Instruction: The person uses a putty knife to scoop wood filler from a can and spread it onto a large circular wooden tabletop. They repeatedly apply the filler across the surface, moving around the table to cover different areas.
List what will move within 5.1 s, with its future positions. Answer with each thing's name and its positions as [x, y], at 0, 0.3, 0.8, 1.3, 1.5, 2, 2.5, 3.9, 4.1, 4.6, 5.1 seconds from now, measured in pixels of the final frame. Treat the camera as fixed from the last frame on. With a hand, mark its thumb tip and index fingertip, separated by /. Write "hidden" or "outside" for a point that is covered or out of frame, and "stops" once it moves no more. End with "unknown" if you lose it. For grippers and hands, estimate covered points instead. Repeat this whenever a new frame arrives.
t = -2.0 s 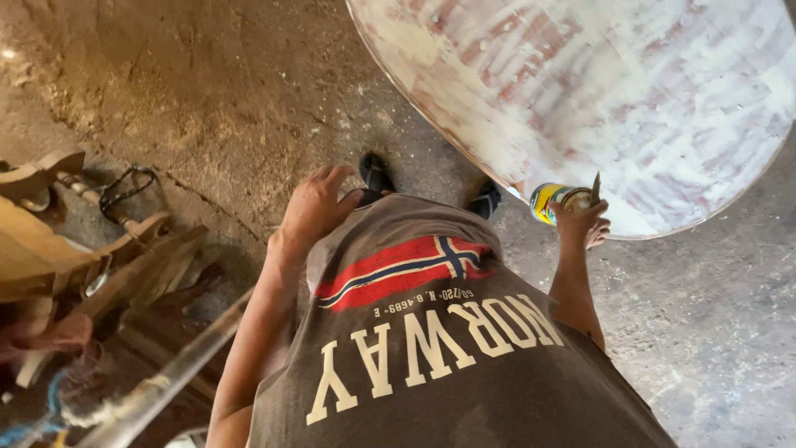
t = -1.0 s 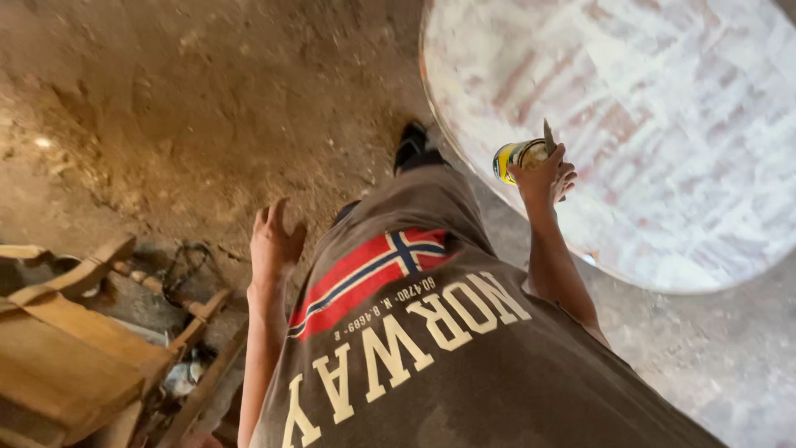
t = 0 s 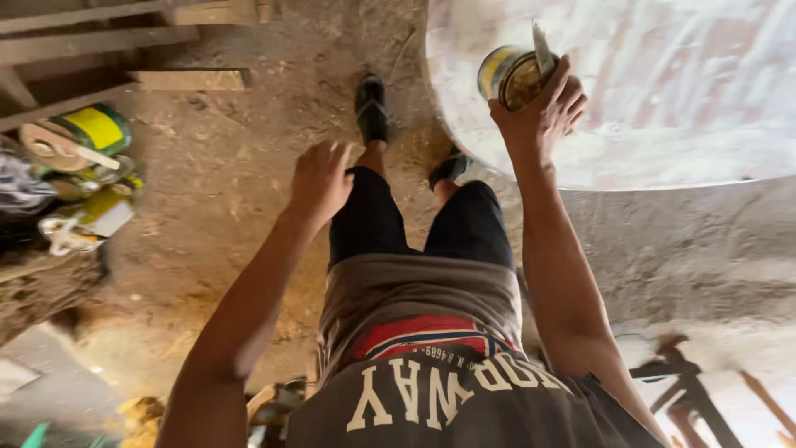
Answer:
yellow and green wood filler can: [510, 76] [496, 67] [506, 85] [511, 87] [511, 85] [508, 87] [510, 87] [517, 81] [517, 81] [523, 74] [527, 70]
narrow metal putty knife: [544, 52] [511, 56] [565, 162] [547, 117] [545, 122] [548, 137] [544, 122] [534, 132] [554, 130] [544, 149] [554, 152]
round gold can lid: [526, 82] [501, 77] [507, 88] [511, 90] [510, 88] [509, 89] [510, 90] [516, 86] stops
left hand: [351, 177]/[346, 143] [452, 126]/[465, 69] [509, 108]/[533, 57] [513, 99]/[529, 57] [512, 98]/[528, 55] [509, 99]/[528, 59] [514, 98]/[529, 56] [518, 98]/[536, 57] [514, 100]/[540, 56] [519, 98]/[542, 56] [532, 102]/[534, 57]
right hand: [503, 108]/[573, 63] [472, 97]/[545, 59] [567, 185]/[568, 173] [551, 138]/[555, 120] [554, 143]/[554, 126] [553, 150]/[555, 150] [550, 137]/[550, 123] [544, 147]/[542, 133] [551, 142]/[550, 128] [549, 162]/[551, 149] [559, 169]/[560, 156]

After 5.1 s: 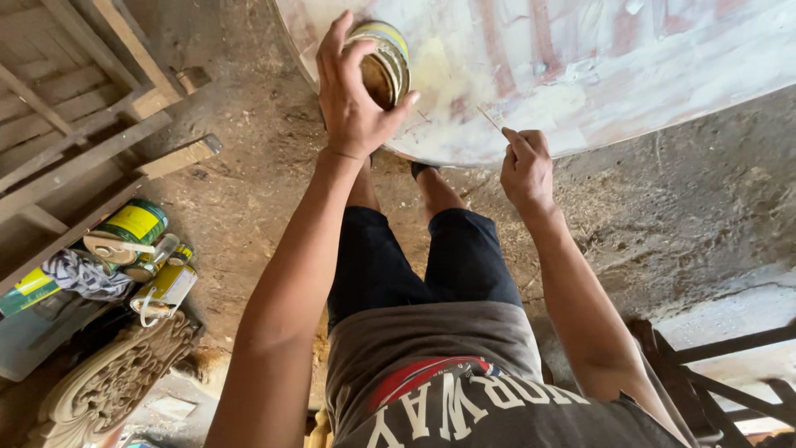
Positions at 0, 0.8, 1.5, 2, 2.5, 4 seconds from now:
yellow and green wood filler can: [378, 56] [389, 61] [386, 59] [379, 47] hidden outside
narrow metal putty knife: [495, 123] [409, 82] [450, 104] [524, 75] outside outside
round gold can lid: [376, 77] [373, 117] [363, 110] [379, 54] hidden outside
left hand: [415, 86]/[365, 42] [418, 123]/[372, 68] [402, 108]/[350, 58] [407, 86]/[386, 5] unknown
right hand: [510, 142]/[504, 127] [426, 89]/[429, 83] [487, 114]/[481, 113] [545, 105]/[544, 91] [559, 16]/[553, 2] outside

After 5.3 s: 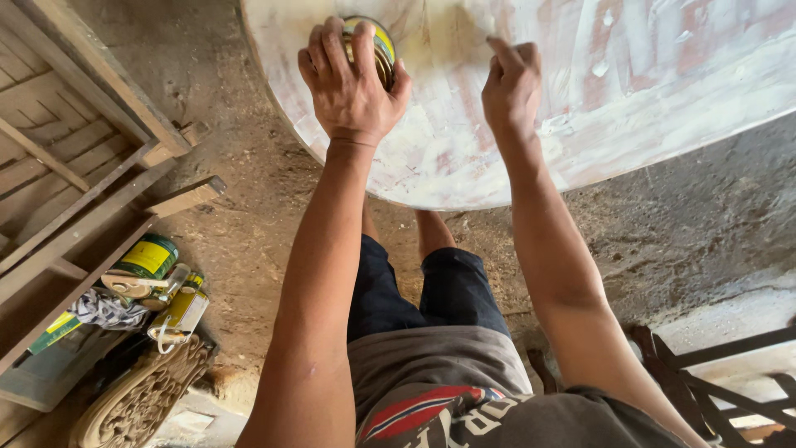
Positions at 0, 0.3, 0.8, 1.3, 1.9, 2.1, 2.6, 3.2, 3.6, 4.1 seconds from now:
yellow and green wood filler can: [366, 51] [364, 50] [370, 49] [388, 88] [363, 117] [363, 117] [363, 117] [457, 134] [488, 149] [488, 143]
narrow metal putty knife: [486, 37] [482, 36] [500, 110] [505, 212] [487, 212] [492, 216] [496, 211] [506, 207] [513, 178] [522, 142]
round gold can lid: [367, 63] [365, 63] [370, 63] [384, 99] [363, 120] [363, 120] [363, 120] [447, 142] [486, 162] [485, 158]
left hand: [396, 61]/[363, 25] [395, 62]/[362, 26] [392, 58]/[364, 28] [427, 104]/[400, 53] outside outside [406, 161]/[377, 103] [441, 158]/[468, 106] [484, 171]/[505, 128] [491, 169]/[506, 125]
right hand: [509, 50]/[498, 34] [495, 60]/[490, 43] [513, 128]/[509, 114] [515, 229]/[515, 215] [493, 236]/[495, 223] [497, 236]/[498, 224] [498, 236]/[501, 225] [504, 226]/[508, 216] [518, 176]/[528, 160] [520, 168]/[524, 155]

